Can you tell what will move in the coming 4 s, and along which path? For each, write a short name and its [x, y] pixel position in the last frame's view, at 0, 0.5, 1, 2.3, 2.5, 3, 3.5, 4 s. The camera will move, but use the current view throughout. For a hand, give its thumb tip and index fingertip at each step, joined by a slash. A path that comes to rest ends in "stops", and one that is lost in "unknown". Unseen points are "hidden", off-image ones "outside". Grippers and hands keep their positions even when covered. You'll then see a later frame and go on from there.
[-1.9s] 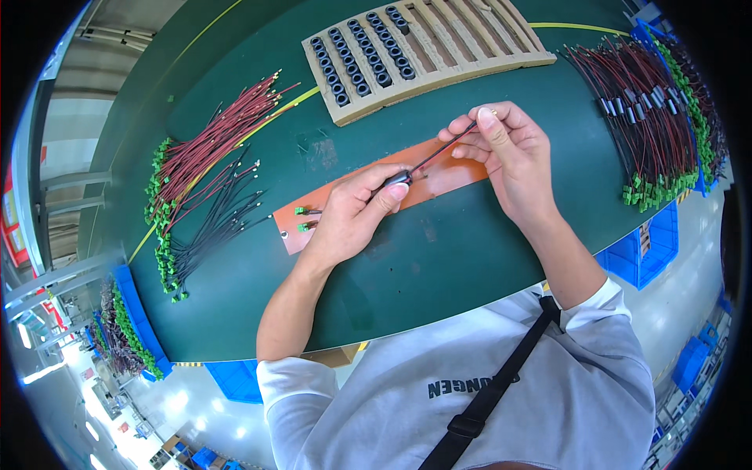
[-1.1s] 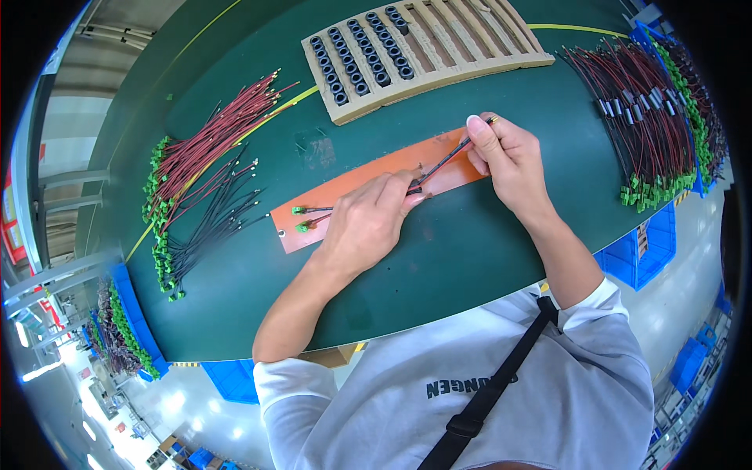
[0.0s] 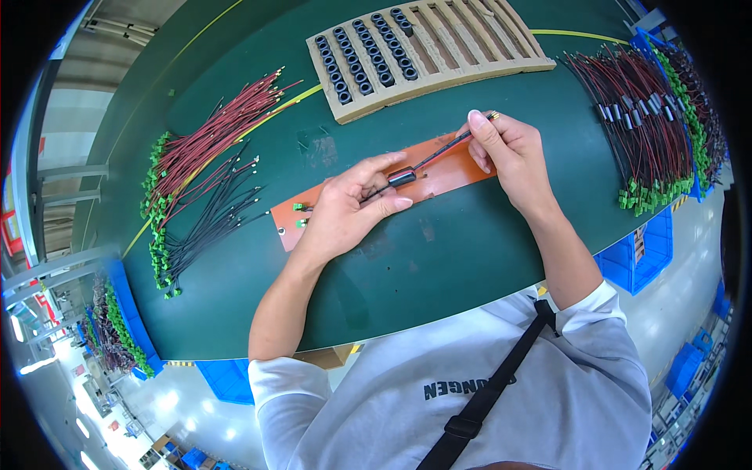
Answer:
red and black cable assembly with ferrite core: [402, 177] [401, 176] [409, 186] [399, 187] [438, 203] [444, 220] [449, 230] [431, 214]
left hand: [400, 190]/[404, 165] [402, 187]/[390, 168] [409, 198]/[397, 187] [396, 198]/[385, 179] [429, 222]/[435, 202] [443, 227]/[447, 225] [448, 238]/[448, 234] [426, 226]/[439, 231]
right hand: [471, 115]/[468, 144] [465, 118]/[454, 139] [469, 117]/[451, 141] [438, 167]/[410, 163] [469, 141]/[431, 150] [470, 127]/[434, 139] [462, 134]/[435, 150] [430, 213]/[417, 204]

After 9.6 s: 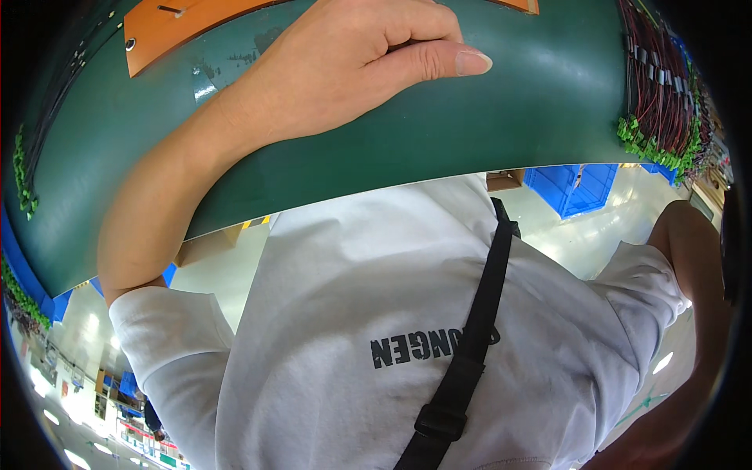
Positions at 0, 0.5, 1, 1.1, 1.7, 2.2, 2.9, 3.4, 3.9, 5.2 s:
left hand: [474, 64]/[455, 63] [469, 65]/[453, 61] [458, 57]/[445, 62] [446, 47]/[437, 54] [421, 59]/[415, 63] [433, 65]/[428, 64] unknown

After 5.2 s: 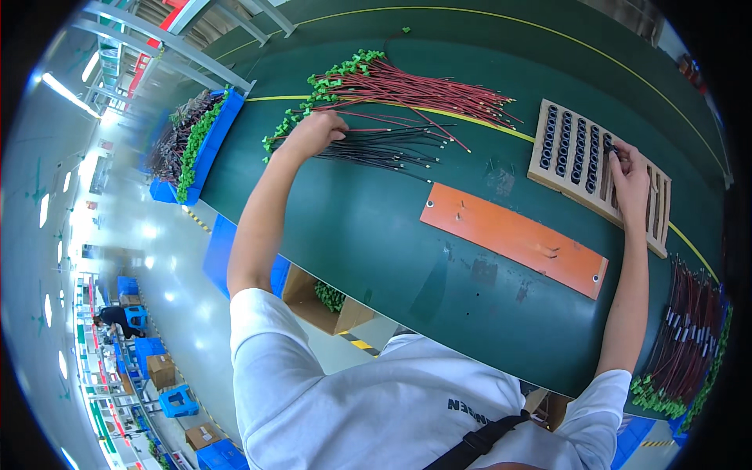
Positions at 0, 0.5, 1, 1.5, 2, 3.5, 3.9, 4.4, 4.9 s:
black ferrite core: [612, 150] [615, 153] [613, 181] [608, 220] [594, 273] [608, 254] [599, 254] [572, 263] [550, 272]
red wire with green connector: [323, 129] [318, 127] [287, 81] [505, 249] [524, 248] [534, 247] [534, 246] [535, 258] [533, 265]
black wire with green connector: hidden [324, 139] [284, 90] [505, 249] [530, 256] [535, 250] [535, 249] [535, 258] [533, 266]
left hand: [341, 136]/[344, 127] [334, 133]/[335, 127] [302, 89]/[301, 73] [478, 243]/[485, 237] [521, 252]/[520, 260] [524, 251]/[528, 245] [524, 251]/[528, 244] [530, 263]/[537, 255] [529, 269]/[530, 269]
right hand: [614, 154]/[616, 142] [614, 154]/[617, 141] [633, 175]/[620, 164] [570, 262]/[549, 251] [586, 259]/[597, 227] [610, 254]/[613, 229] [614, 251]/[613, 231] [570, 261]/[596, 223] [571, 270]/[545, 263]

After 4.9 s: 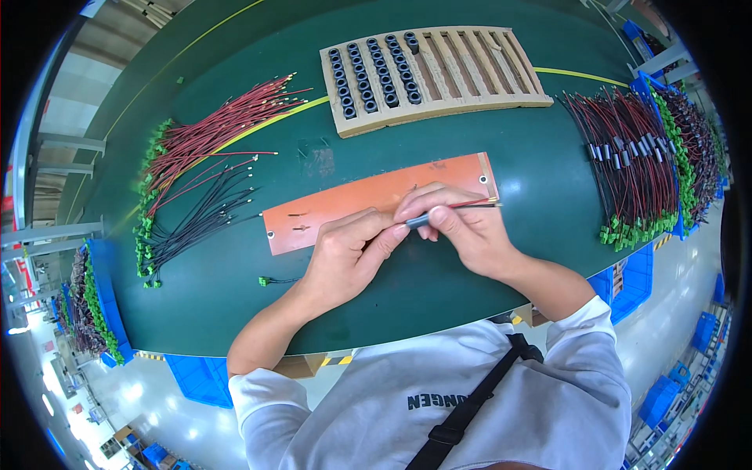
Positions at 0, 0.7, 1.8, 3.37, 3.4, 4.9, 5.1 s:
black ferrite core: [417, 220] [342, 228] [349, 200] [348, 203] [349, 204] [343, 225] [347, 215]
red wire with green connector: [397, 223] [429, 209] [419, 177] [403, 178] [402, 179] [301, 199] [295, 178]
black wire with green connector: [397, 224] [416, 208] [420, 179] [402, 176] [402, 177] [302, 201] [296, 180]
left hand: [397, 229]/[400, 225] [322, 249]/[323, 236] [289, 223]/[287, 211] [298, 236]/[289, 207] [300, 237]/[290, 208] [218, 218]/[219, 209] [250, 244]/[248, 238]
right hand: [438, 203]/[408, 213] [356, 206]/[334, 218] [358, 180]/[341, 188] [349, 189]/[337, 196] [347, 190]/[334, 194] [332, 214]/[335, 210] [335, 199]/[335, 201]

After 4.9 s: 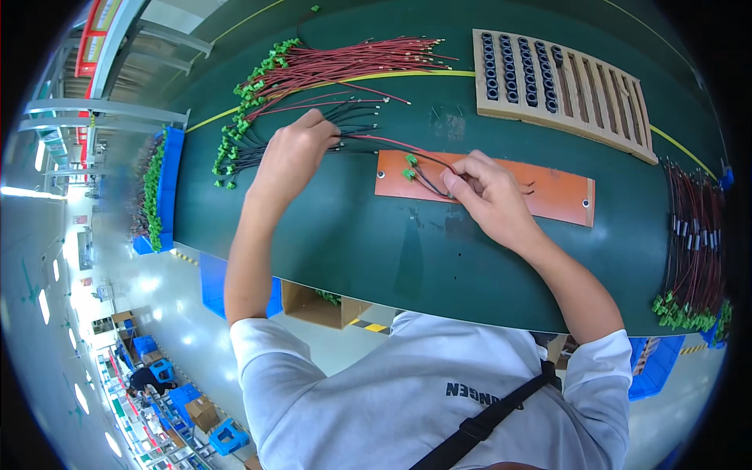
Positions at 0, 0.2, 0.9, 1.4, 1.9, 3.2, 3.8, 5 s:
black ferrite core: [454, 192] [460, 184] [461, 174] [458, 174] [460, 181] [475, 179] [477, 177] [471, 187]
red wire with green connector: [423, 153] [426, 130] [438, 115] [446, 123] [435, 154] [518, 183] [519, 184] [498, 188]
black wire with green connector: [423, 155] [426, 133] [438, 117] [445, 127] [432, 157] [519, 182] [520, 181] [500, 185]
left hand: [330, 140]/[335, 132] [360, 174]/[359, 167] [416, 172]/[411, 165] [431, 188]/[425, 183] [458, 192]/[454, 156] [509, 185]/[508, 186] [511, 183]/[509, 184] [490, 147]/[498, 147]
right hand: [449, 177]/[450, 176] [456, 165]/[453, 167] [462, 150]/[459, 162] [458, 156]/[459, 161] [471, 171]/[468, 169] [547, 181]/[546, 187] [546, 181]/[546, 190] [550, 186]/[557, 194]

